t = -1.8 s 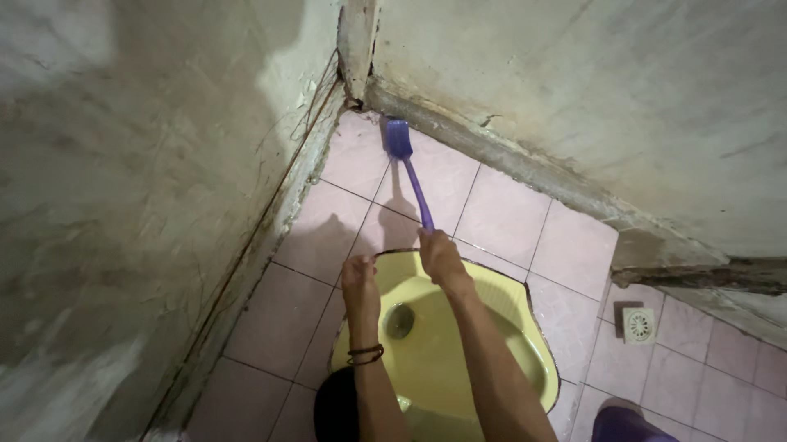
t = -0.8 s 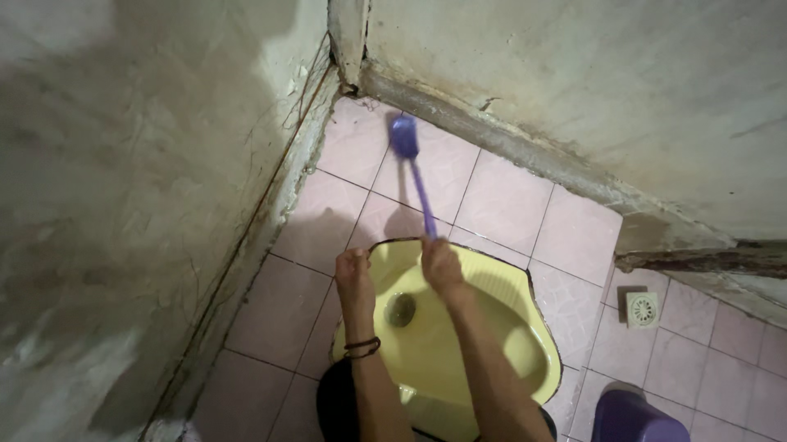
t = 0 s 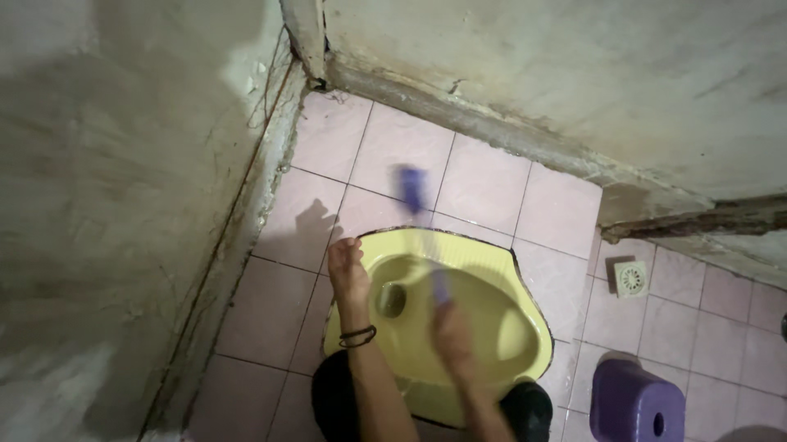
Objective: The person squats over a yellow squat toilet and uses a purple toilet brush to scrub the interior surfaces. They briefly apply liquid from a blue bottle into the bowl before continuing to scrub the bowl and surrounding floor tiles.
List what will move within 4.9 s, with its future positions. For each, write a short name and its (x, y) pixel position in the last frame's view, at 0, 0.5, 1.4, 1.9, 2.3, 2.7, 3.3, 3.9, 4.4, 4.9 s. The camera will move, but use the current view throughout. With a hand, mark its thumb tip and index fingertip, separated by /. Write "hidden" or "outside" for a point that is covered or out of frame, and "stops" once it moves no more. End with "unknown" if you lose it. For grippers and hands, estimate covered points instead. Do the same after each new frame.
purple toilet brush: (429, 248) (408, 234) (364, 220) (290, 257) (298, 263) stops
blue cleaner bottle: hidden hidden hidden outside outside outside outside (419, 270) (488, 280) (460, 284)
orange bottle cap: hidden hidden hidden outside outside hidden hidden hidden (483, 230) (370, 225)
left hand: (355, 237)/(352, 239) (367, 233)/(365, 238) (373, 254)/(372, 256) (290, 308)/(283, 299) (233, 280)/(234, 282) outside outside (453, 235)/(450, 212) (511, 206)/(507, 205) (377, 207)/(382, 214)
right hand: (435, 304)/(437, 304) (429, 292)/(433, 301) (371, 274)/(371, 266) (326, 315)/(323, 307) (258, 350)/(258, 337) outside outside (398, 265)/(404, 235) (471, 263)/(477, 250) (439, 263)/(449, 273)

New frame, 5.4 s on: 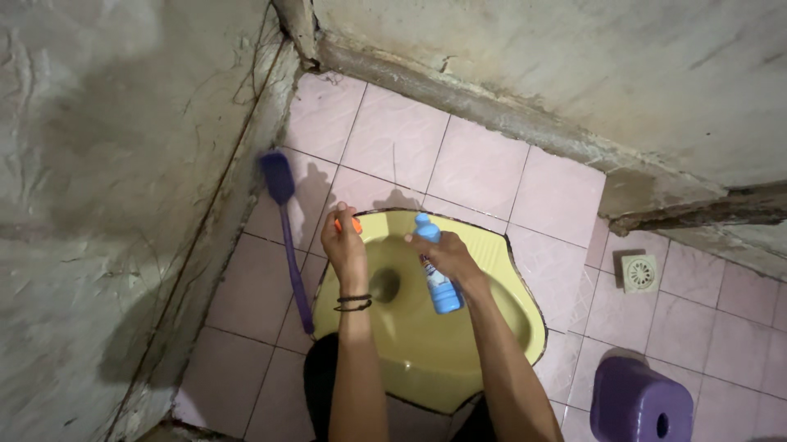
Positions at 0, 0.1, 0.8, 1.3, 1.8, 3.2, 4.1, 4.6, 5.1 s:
blue cleaner bottle: (437, 265) (434, 267) (409, 273) (400, 273) (416, 273) (483, 305) (522, 324) (525, 334) (517, 326)
orange bottle cap: (348, 226) (348, 226) (332, 232) (326, 234) (343, 230) (420, 243) (475, 264) (482, 271) (469, 261)
left hand: (341, 205)/(356, 214) (342, 207)/(356, 213) (322, 213)/(337, 221) (314, 217)/(331, 223) (335, 212)/(348, 217) (429, 225)/(431, 239) (482, 251)/(483, 259) (487, 258)/(491, 267) (473, 249)/(479, 254)
right hand: (408, 238)/(424, 259) (406, 240)/(421, 261) (376, 253)/(394, 268) (364, 255)/(382, 267) (385, 251)/(405, 266) (475, 270)/(477, 296) (528, 288)/(522, 311) (534, 297)/(527, 321) (524, 293)/(515, 310)

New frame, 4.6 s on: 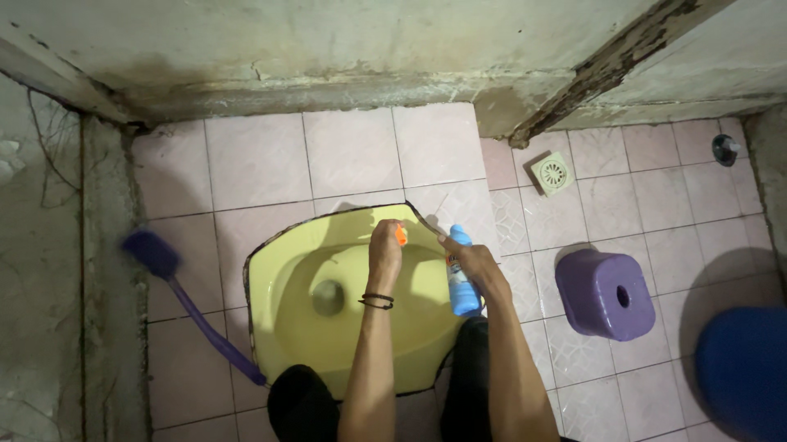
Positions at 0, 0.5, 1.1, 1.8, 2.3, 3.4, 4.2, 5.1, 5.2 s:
blue cleaner bottle: (462, 271) (448, 270) (395, 273) (349, 283) (330, 291) (293, 304) (263, 325) (253, 323) (252, 322)
orange bottle cap: (401, 235) (385, 232) (326, 236) (276, 258) (243, 269) (224, 289) (207, 329) (197, 329) (208, 314)
left hand: (392, 223)/(403, 228) (375, 221)/(387, 222) (313, 227)/(322, 227) (259, 249)/(267, 246) (226, 266)/(229, 262) (209, 294)/(212, 284) (206, 332)/(197, 322) (193, 330)/(172, 310) (183, 341)/(159, 312)
right hand: (442, 239)/(453, 261) (427, 241)/(432, 258) (359, 255)/(379, 271) (302, 276)/(324, 281) (279, 293)/(303, 291) (249, 326)/(263, 296) (236, 356)/(232, 320) (221, 356)/(215, 317) (221, 356)/(213, 319)

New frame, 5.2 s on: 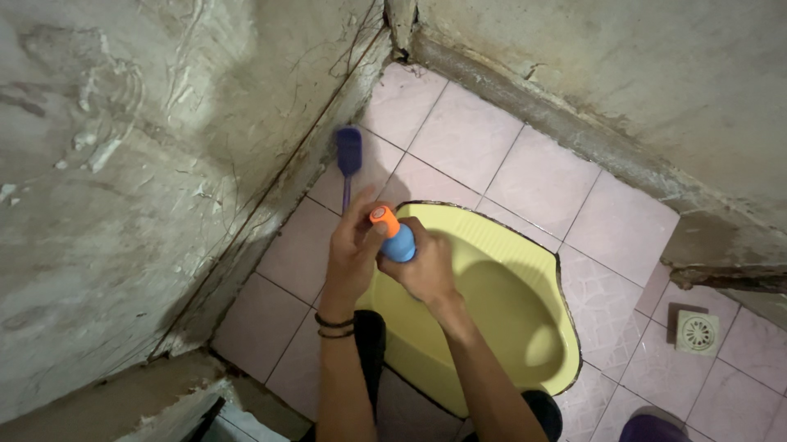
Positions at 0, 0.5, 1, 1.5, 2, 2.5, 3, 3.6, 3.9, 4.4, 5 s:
purple toilet brush: (347, 200) (347, 200) (347, 200) (347, 200) (330, 217) (387, 196) (424, 203) (500, 229) (466, 236) (486, 249) (554, 284)
blue cleaner bottle: (401, 250) (396, 252) (389, 273) (298, 268) (264, 271) (266, 264) (284, 261) stops
orange bottle cap: (384, 220) (383, 225) (368, 237) (260, 254) (238, 274) (242, 267) (263, 263) stops
left hand: (385, 227)/(377, 193) (344, 237)/(336, 216) (363, 239)/(367, 223) (258, 258)/(245, 243) (239, 270)/(225, 265) (242, 255)/(218, 255) (380, 221)/(370, 212) (396, 209)/(403, 207) (424, 214)/(429, 215) (450, 222)/(454, 221) (468, 225)/(470, 228)
right hand: (380, 258)/(395, 227) (373, 254)/(392, 223) (360, 280)/(361, 236) (341, 288)/(351, 269) (320, 267)/(334, 263) (390, 230)/(397, 233) (438, 232)/(437, 247) (497, 266)/(491, 276) (465, 272)/(463, 286) (481, 285)/(475, 301) (528, 324)/(537, 312)

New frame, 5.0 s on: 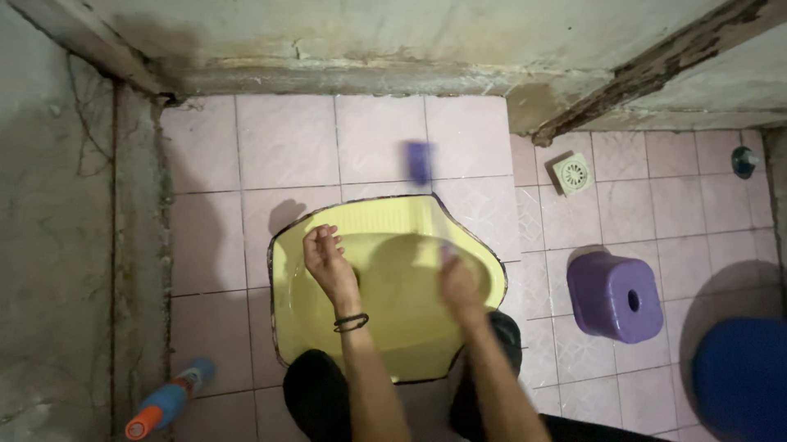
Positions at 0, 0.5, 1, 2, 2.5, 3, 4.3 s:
purple toilet brush: (437, 220) (410, 181) (383, 175) (397, 177) (409, 175) (454, 166) (500, 162)
left hand: (323, 230)/(330, 229) (326, 229)/(331, 226) (330, 225)/(337, 222) (343, 217)/(348, 213) (350, 217)/(354, 214) (362, 215)/(365, 214) (387, 213)/(389, 211)
right hand: (442, 264)/(445, 247) (420, 214)/(427, 226) (392, 201)/(401, 220) (406, 204)/(413, 225) (411, 206)/(417, 224) (447, 196)/(447, 224) (489, 176)/(483, 208)

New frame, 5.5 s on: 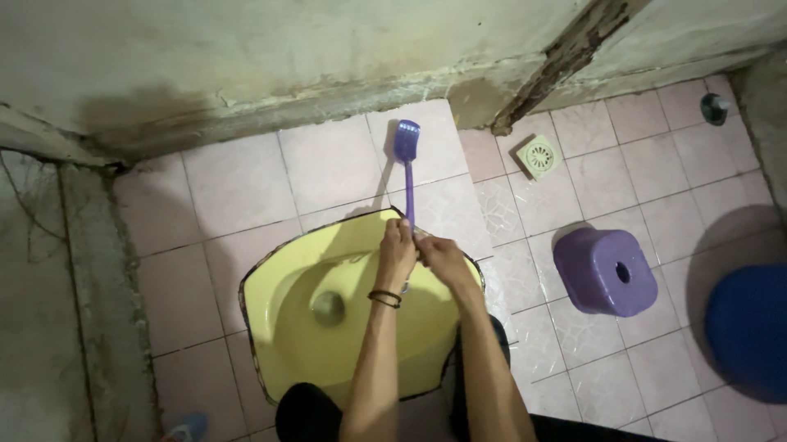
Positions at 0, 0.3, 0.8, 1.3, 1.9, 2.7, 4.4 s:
purple toilet brush: (409, 203) (405, 239) (409, 210) (412, 198) (421, 222) (415, 178) (439, 247)
left hand: (404, 217)/(404, 227) (405, 271)/(410, 280) (408, 235)/(416, 250) (409, 227)/(418, 251) (418, 249)/(423, 269) (412, 200)/(417, 236) (434, 275)/(432, 281)
right hand: (421, 239)/(419, 256) (456, 235)/(451, 245) (446, 221)/(441, 231) (460, 217)/(454, 227) (461, 214)/(453, 224) (453, 219)/(447, 229) (476, 244)/(470, 253)

